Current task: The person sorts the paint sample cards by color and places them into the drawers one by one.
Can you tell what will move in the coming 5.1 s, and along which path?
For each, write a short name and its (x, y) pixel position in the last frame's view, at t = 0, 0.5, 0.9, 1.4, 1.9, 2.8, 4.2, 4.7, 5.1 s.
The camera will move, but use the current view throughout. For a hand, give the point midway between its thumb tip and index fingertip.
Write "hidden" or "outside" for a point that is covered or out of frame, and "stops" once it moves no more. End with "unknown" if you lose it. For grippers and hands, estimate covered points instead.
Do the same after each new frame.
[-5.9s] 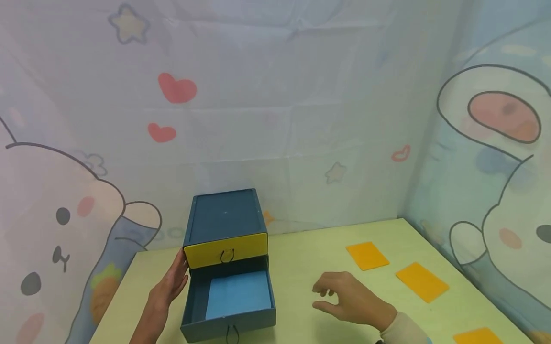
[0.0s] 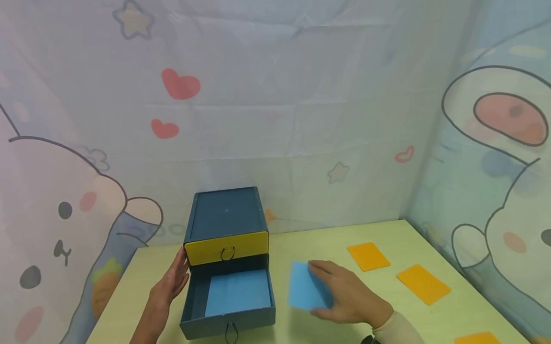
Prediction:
blue paint sample card: (310, 288) (278, 282) (258, 289) (243, 289) (238, 283) (233, 290) (230, 294) stops
right hand: (304, 279) (277, 275) (259, 282) (246, 282) (241, 277) (233, 286) (239, 289) (234, 283) (236, 287)

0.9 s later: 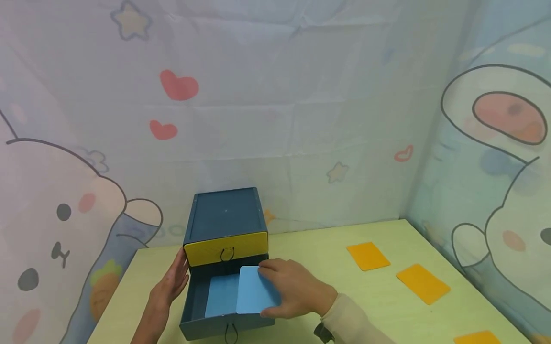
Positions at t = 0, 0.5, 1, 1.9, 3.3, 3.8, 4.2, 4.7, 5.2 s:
blue paint sample card: (257, 290) (242, 289) (237, 284) (232, 290) (230, 295) stops
right hand: (258, 283) (245, 282) (241, 278) (232, 287) (239, 290) (233, 283) (235, 288) (232, 311) (233, 340)

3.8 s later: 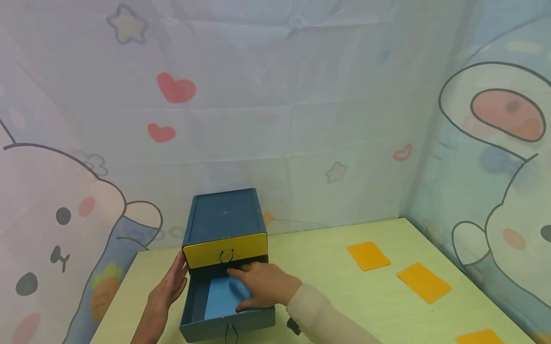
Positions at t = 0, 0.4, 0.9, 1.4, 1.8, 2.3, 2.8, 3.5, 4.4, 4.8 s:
dark blue drawer: (228, 307) (228, 307) (228, 307) (228, 307) (228, 307) (226, 302) (228, 289) (229, 278) (229, 272) (229, 272)
right hand: (234, 285) (235, 289) (233, 313) (234, 342) (228, 333) (224, 324) (226, 304) (225, 286) (229, 274) (239, 272)

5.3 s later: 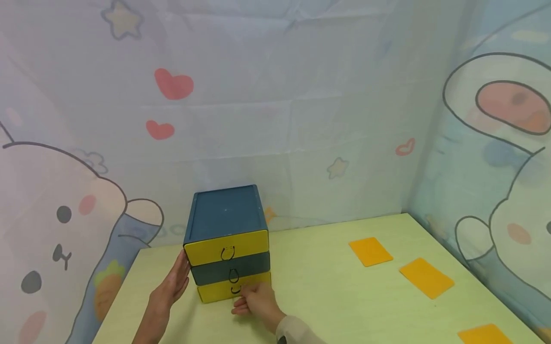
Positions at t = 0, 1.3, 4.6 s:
yellow drawer: (233, 288) (234, 290) (239, 314)
right hand: (239, 284) (233, 290) outside

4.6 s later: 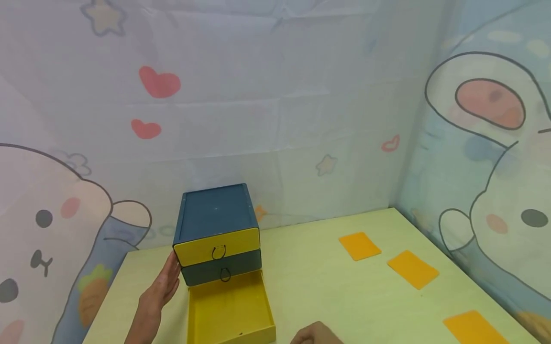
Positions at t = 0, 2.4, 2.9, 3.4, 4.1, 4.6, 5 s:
orange paint sample card: (474, 330) hidden hidden hidden (340, 300) (299, 294) (276, 295)

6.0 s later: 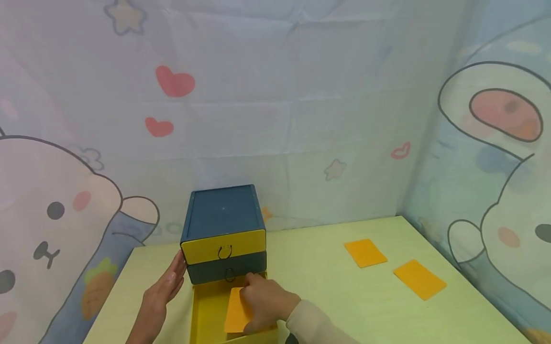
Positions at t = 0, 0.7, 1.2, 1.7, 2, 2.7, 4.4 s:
orange paint sample card: (244, 311) (236, 318) (240, 317) (244, 312) stops
right hand: (244, 309) (231, 313) (236, 313) (241, 311) (239, 311) (239, 298) unknown

